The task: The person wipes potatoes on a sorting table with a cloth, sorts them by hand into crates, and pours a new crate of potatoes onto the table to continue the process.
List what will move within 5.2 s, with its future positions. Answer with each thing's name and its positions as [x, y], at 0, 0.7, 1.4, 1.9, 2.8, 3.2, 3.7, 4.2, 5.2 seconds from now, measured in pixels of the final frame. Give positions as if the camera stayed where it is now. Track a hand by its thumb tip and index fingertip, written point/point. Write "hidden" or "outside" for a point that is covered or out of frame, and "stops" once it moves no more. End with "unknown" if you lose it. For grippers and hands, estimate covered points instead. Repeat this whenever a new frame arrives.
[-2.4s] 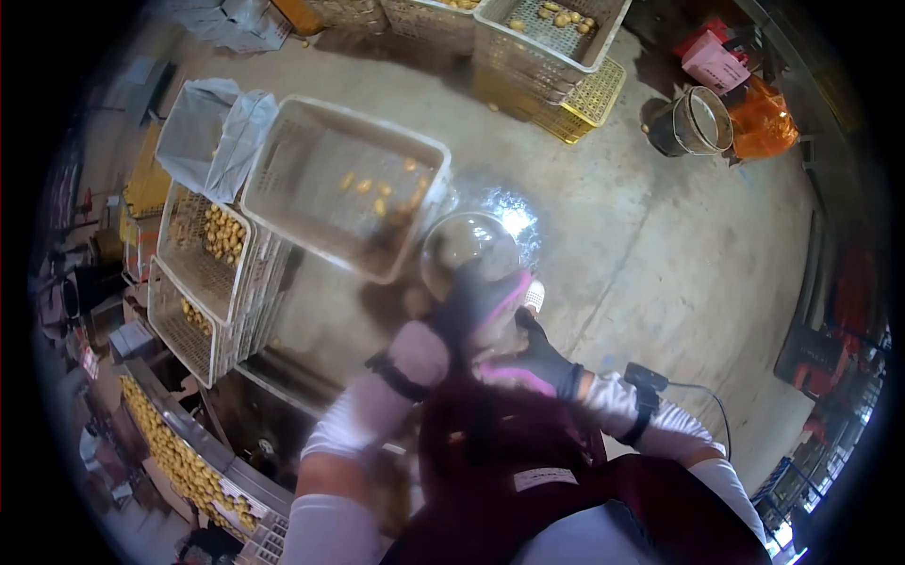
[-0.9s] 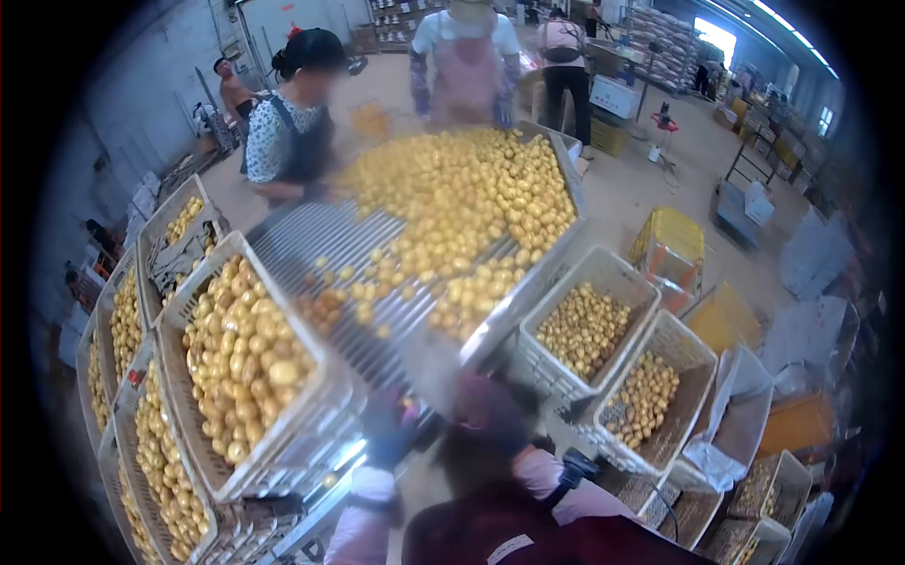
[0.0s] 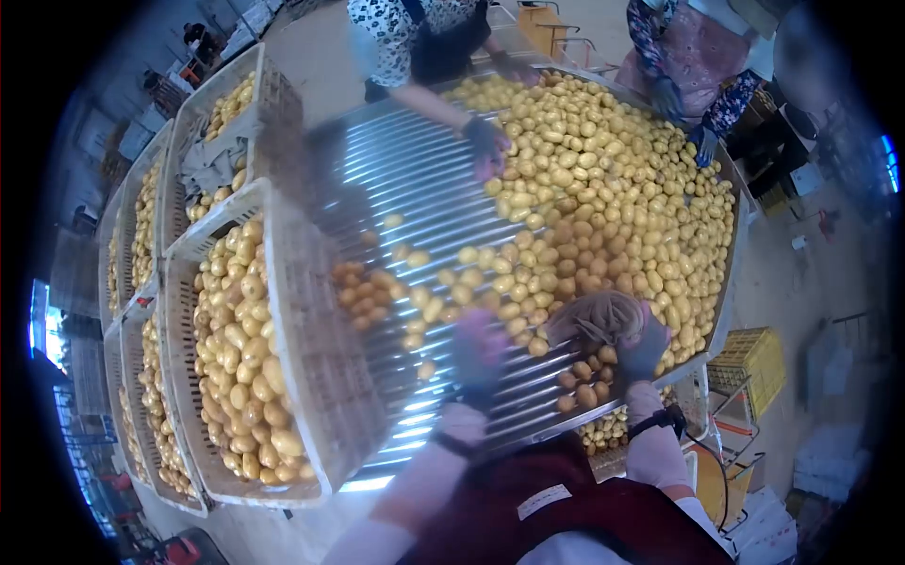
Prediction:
grey-brown wiping cloth: [594, 319] [599, 342] [406, 441] stops
left hand: [501, 336]/[489, 317] [522, 349]/[510, 319] [442, 429]/[428, 405] [534, 362]/[528, 334] [557, 326]/[557, 302] [543, 350]/[538, 334] [509, 316]/[497, 296] [518, 305]/[503, 285] [543, 373]/[542, 354]
right hand: [619, 331]/[643, 303] [600, 360]/[628, 330] [604, 339]/[609, 323] [601, 354]/[610, 336] [635, 357]/[626, 349] [589, 374]/[586, 358] [534, 283]/[526, 259] [493, 248]/[492, 242] [612, 368]/[587, 359]

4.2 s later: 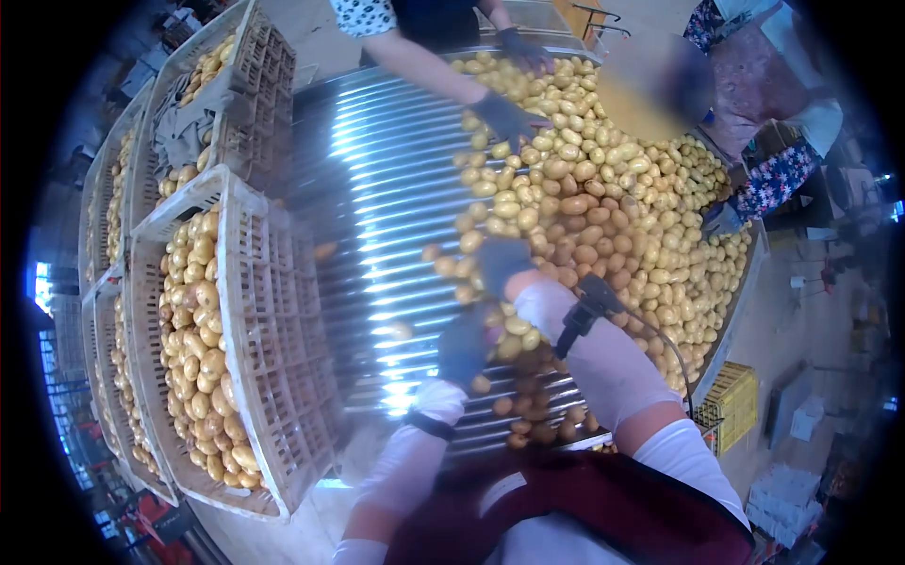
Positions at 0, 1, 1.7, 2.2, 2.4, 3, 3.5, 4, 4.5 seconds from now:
handful of small potatoes: hidden [573, 437] [632, 533] hidden hidden hidden hidden hidden hidden
handful of small potatoes: hidden hidden hidden hidden hidden [560, 320] [492, 264] [622, 474] hidden
left hand: [500, 331]/[487, 305] [514, 412]/[516, 394] [527, 419]/[530, 379] [502, 412]/[505, 390] [475, 351]/[475, 329] [458, 271]/[452, 259] [441, 327]/[437, 301] [605, 488]/[629, 471] [602, 352]/[614, 333]
right hand: [483, 259]/[483, 251] [586, 428]/[562, 412] [642, 540]/[645, 529] [537, 380]/[548, 364] [518, 370]/[526, 352] [542, 327]/[559, 300] [479, 270]/[493, 255] [646, 454]/[636, 447] [638, 487]/[651, 488]

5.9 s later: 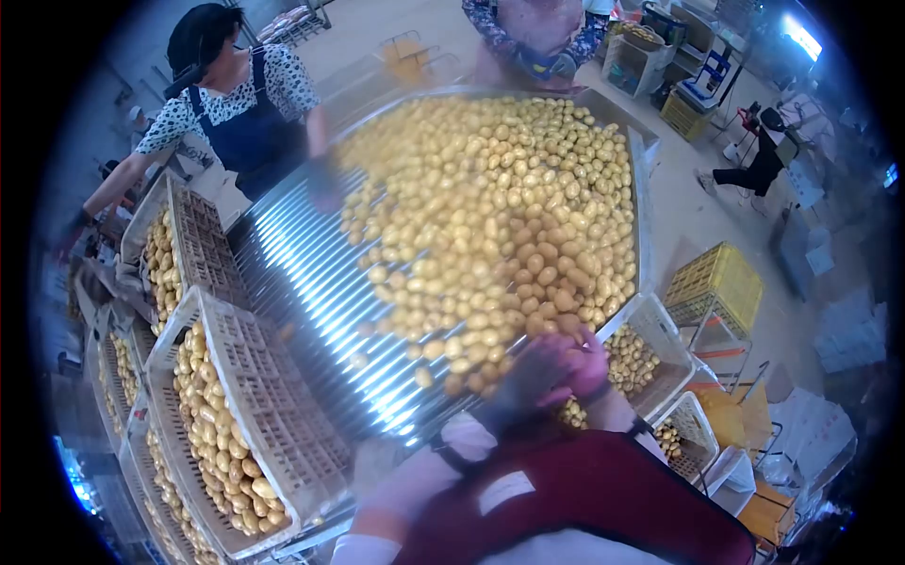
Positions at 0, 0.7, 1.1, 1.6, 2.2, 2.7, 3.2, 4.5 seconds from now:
white plastic crate of potatoes: [240, 424] [240, 424] [240, 424] [240, 424] [244, 416] [261, 417] [270, 393] [334, 226]
left hand: [567, 390]/[575, 358] [429, 309]/[416, 298] [437, 394]/[418, 371] outside/[278, 562] [244, 560]/[257, 551] [261, 562]/[274, 554] [292, 543]/[306, 539] [279, 403]/[224, 392]
right hand: [573, 327]/[551, 324] [641, 396]/[645, 389] [466, 343]/[462, 315] [257, 540]/[239, 523] [289, 548]/[284, 540] [320, 539]/[314, 532] [351, 499]/[346, 496] [490, 261]/[485, 255]

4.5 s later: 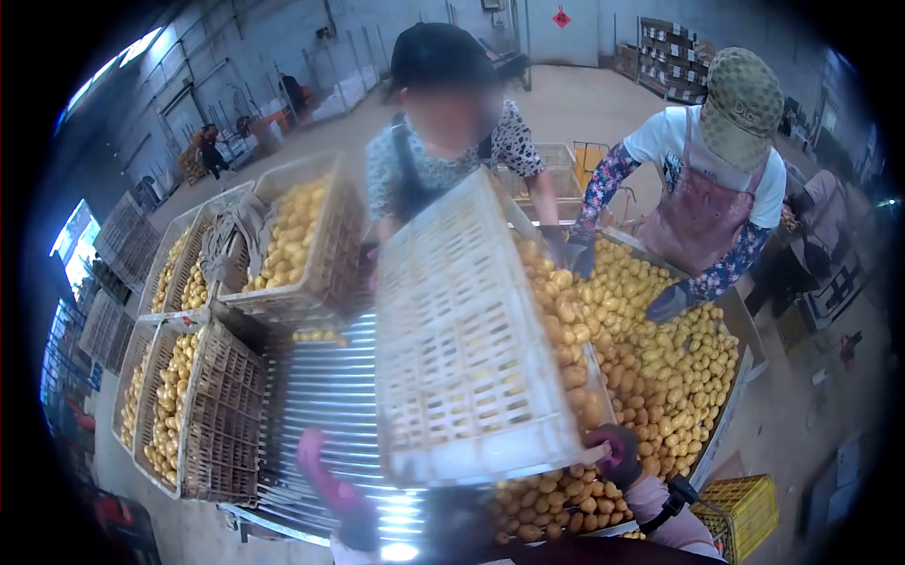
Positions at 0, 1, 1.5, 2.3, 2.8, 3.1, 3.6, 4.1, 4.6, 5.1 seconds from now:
white plastic crate of potatoes: [481, 339] [479, 298] [493, 344] [394, 70] [394, 70] [394, 70] hidden hidden hidden hidden
white plastic crate of potatoes: [294, 237] [294, 237] [294, 237] [294, 237] [294, 237] [294, 237] [294, 237] [289, 238] [299, 271] [286, 308]
left hand: [374, 486]/[322, 442] [494, 421]/[416, 339] [381, 430]/[336, 402] [389, 475]/[373, 447] [366, 466]/[356, 456] [308, 383]/[309, 375] [380, 380]/[377, 352] [272, 286]/[267, 293] [287, 328]/[283, 337] [263, 416]/[259, 396]
right hand: [591, 452]/[588, 442] [613, 378]/[598, 364] [620, 383]/[604, 367] [591, 407]/[601, 375] [462, 440]/[476, 414] [468, 441]/[487, 414] [487, 448]/[494, 427] [469, 442]/[492, 420] [464, 446]/[476, 421] [261, 406]/[256, 382]

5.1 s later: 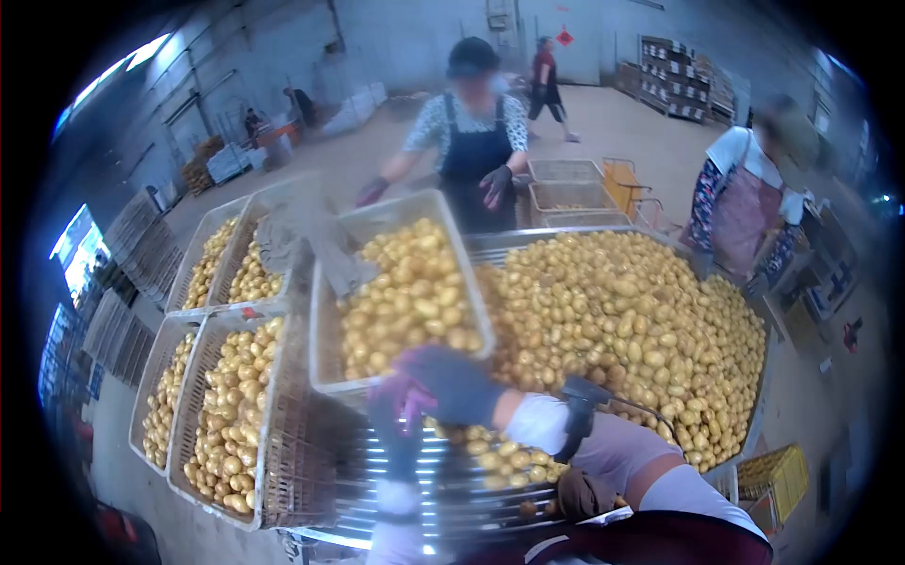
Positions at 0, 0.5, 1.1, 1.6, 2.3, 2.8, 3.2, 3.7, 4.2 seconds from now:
white plastic crate of potatoes: [399, 294] [394, 296] [452, 292] [474, 279] [458, 288] [448, 337] [517, 362] [520, 320] [490, 239]
left hand: [414, 403]/[404, 382] [351, 445]/[341, 436] [348, 394]/[357, 383] [392, 375]/[371, 361] [377, 389]/[371, 378] [417, 432]/[378, 423] [613, 434]/[549, 373] [386, 508]/[362, 487] [454, 472]/[428, 456]
right hand: [412, 392]/[402, 366] [383, 395]/[388, 381] [467, 373]/[456, 347] [530, 358]/[534, 341] [539, 360]/[549, 347] [582, 396]/[570, 399] [627, 380]/[603, 393] [642, 353]/[605, 347] [671, 251]/[642, 240]

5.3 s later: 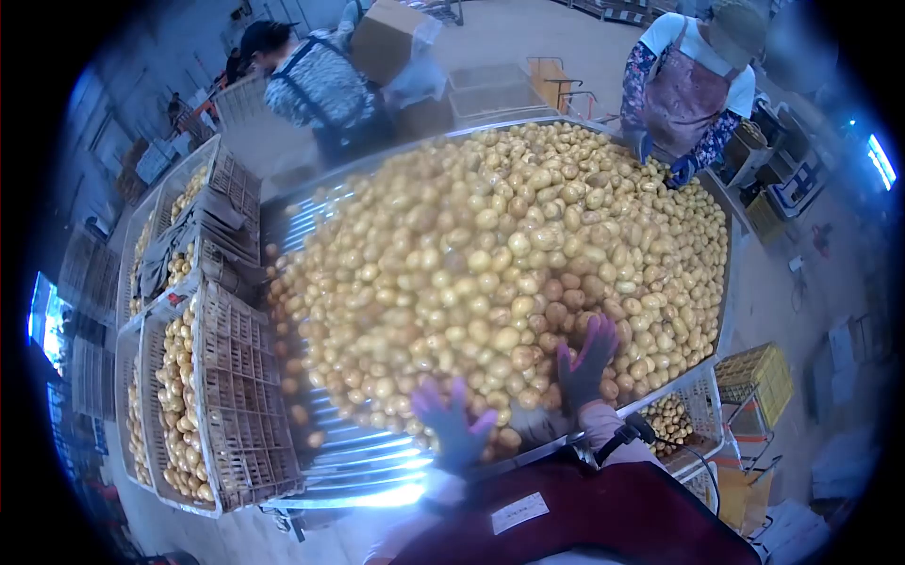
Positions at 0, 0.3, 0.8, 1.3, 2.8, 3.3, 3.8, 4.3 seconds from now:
handful of small potatoes: hidden hidden hidden hidden hidden [576, 328] [696, 502] hidden
left hand: [492, 411]/[460, 380] [516, 411]/[506, 383] [426, 382]/[409, 367] [532, 388]/[532, 375] [502, 351]/[497, 338] [530, 361]/[516, 333] [652, 438]/[660, 413] [513, 342]/[503, 317]
right hand: [560, 347]/[597, 319] [574, 359]/[603, 328] [598, 322]/[608, 296] [579, 415]/[570, 402] [560, 300]/[558, 279] [562, 330]/[564, 300] [712, 497]/[710, 486] [626, 367]/[635, 351]

